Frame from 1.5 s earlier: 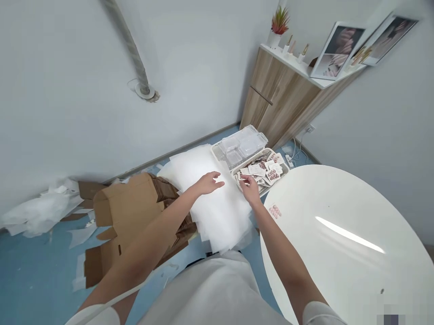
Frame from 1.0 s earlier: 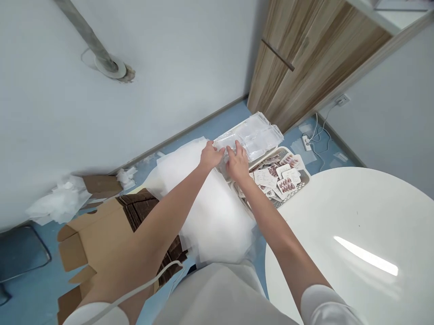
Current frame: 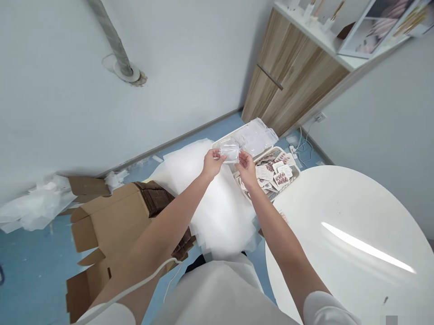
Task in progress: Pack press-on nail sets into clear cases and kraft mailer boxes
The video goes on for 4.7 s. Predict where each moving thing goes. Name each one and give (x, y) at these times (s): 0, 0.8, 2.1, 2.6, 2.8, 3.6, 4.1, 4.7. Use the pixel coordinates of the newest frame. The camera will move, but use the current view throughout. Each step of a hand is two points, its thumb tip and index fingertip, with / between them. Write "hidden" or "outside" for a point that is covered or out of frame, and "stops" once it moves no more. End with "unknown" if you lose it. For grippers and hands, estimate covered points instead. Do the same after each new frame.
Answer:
clear plastic hinged case: (230, 153) outside outside outside outside outside outside outside
left hand: (226, 157)/(220, 151) outside/(271, 311) outside outside outside outside outside outside/(338, 324)
right hand: (236, 163)/(241, 152) outside/(303, 317) outside outside outside outside outside outside/(359, 323)

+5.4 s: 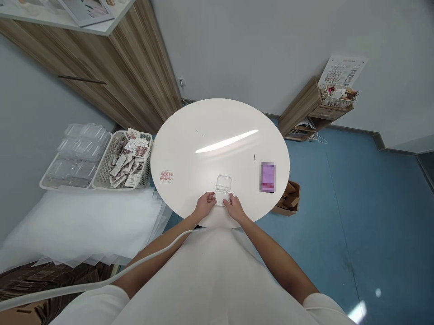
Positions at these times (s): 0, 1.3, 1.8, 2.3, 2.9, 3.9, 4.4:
card of pink press-on nails: (166, 176) (166, 176) (166, 176) (166, 176) (166, 177) (221, 192) (224, 192)
left hand: (216, 201)/(215, 195) (218, 203)/(217, 192) (166, 186)/(164, 175) (164, 183)/(166, 170) (163, 183)/(165, 171) (215, 200)/(216, 185) (218, 200)/(220, 187)
right hand: (225, 199)/(226, 199) (227, 208)/(230, 191) (194, 195)/(195, 181) (172, 185)/(177, 170) (171, 186)/(175, 171) (224, 201)/(227, 186) (228, 201)/(229, 188)

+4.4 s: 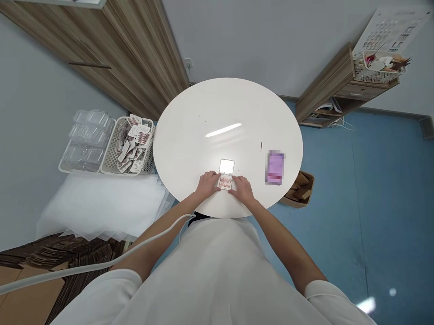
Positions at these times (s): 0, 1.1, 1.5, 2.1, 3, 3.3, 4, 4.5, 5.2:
clear plastic hinged case: (226, 175) (225, 176) (228, 180) (239, 185) (239, 188) (233, 189) (199, 183) (170, 168) (165, 159)
card of pink press-on nails: (225, 182) (224, 183) (227, 188) (237, 194) (239, 189) (233, 190) (199, 184) (170, 169) (164, 160)
left hand: (220, 190)/(222, 176) (218, 189)/(220, 183) (221, 190)/(220, 184) (230, 196)/(229, 188) (228, 190)/(230, 185) (227, 196)/(229, 195) (191, 189)/(193, 182) (163, 175)/(164, 168) (161, 168)/(161, 159)
right hand: (229, 191)/(231, 177) (228, 191)/(231, 178) (236, 190)/(236, 181) (247, 183)/(244, 178) (245, 192)/(247, 179) (239, 194)/(242, 180) (202, 187)/(209, 179) (170, 174)/(179, 164) (166, 166)/(170, 158)

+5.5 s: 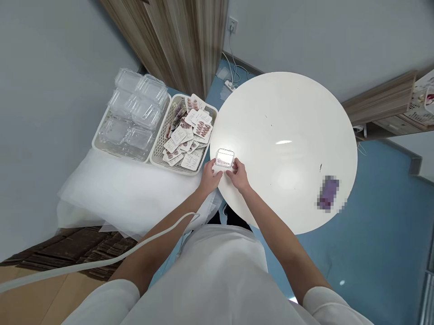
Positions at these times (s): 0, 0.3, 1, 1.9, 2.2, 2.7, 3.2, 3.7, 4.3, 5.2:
white foam wrapping sheet: hidden hidden hidden (156, 199) (162, 196) (150, 200) (157, 208) (232, 196) (273, 194) (278, 179)
left hand: (221, 172)/(217, 159) (220, 245)/(236, 222) outside (168, 220)/(160, 209) (167, 215)/(159, 205) (155, 205)/(140, 194) unknown
right hand: (227, 171)/(234, 158) (237, 187)/(242, 174) (240, 208)/(241, 194) (167, 206)/(171, 186) (173, 189)/(181, 168) (153, 190)/(148, 182) (181, 191)/(171, 192) (259, 206)/(254, 201) (290, 206)/(296, 193) (285, 204)/(286, 190)

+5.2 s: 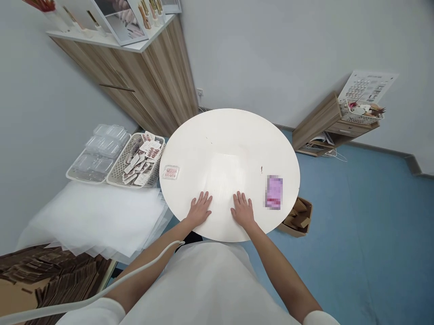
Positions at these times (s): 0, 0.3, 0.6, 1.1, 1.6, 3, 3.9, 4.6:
clear plastic hinged case: (171, 172) (171, 172) (171, 172) (171, 172) (172, 175) (220, 214) (220, 214) (218, 217)
card of pink press-on nails: (171, 172) (171, 172) (171, 172) (171, 172) (172, 176) (220, 215) stops
right hand: (234, 209)/(234, 195) (234, 210)/(235, 196) (228, 214)/(229, 201) (180, 193)/(183, 180) (168, 184)/(176, 174) (230, 227)/(228, 215) (227, 221)/(234, 215) (222, 219)/(226, 217)

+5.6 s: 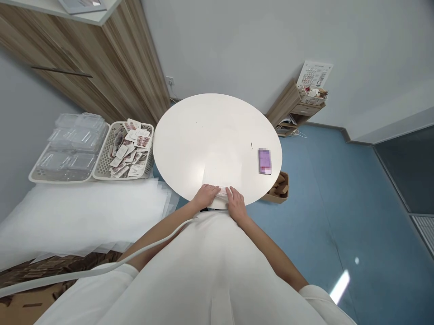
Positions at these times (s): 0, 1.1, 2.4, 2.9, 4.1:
clear plastic hinged case: (221, 193) (223, 182) (222, 190) (222, 194) (222, 187)
right hand: (228, 204)/(225, 190) (230, 179)/(227, 177) (224, 199)/(223, 189) (226, 195)/(225, 194) (235, 193)/(244, 187)

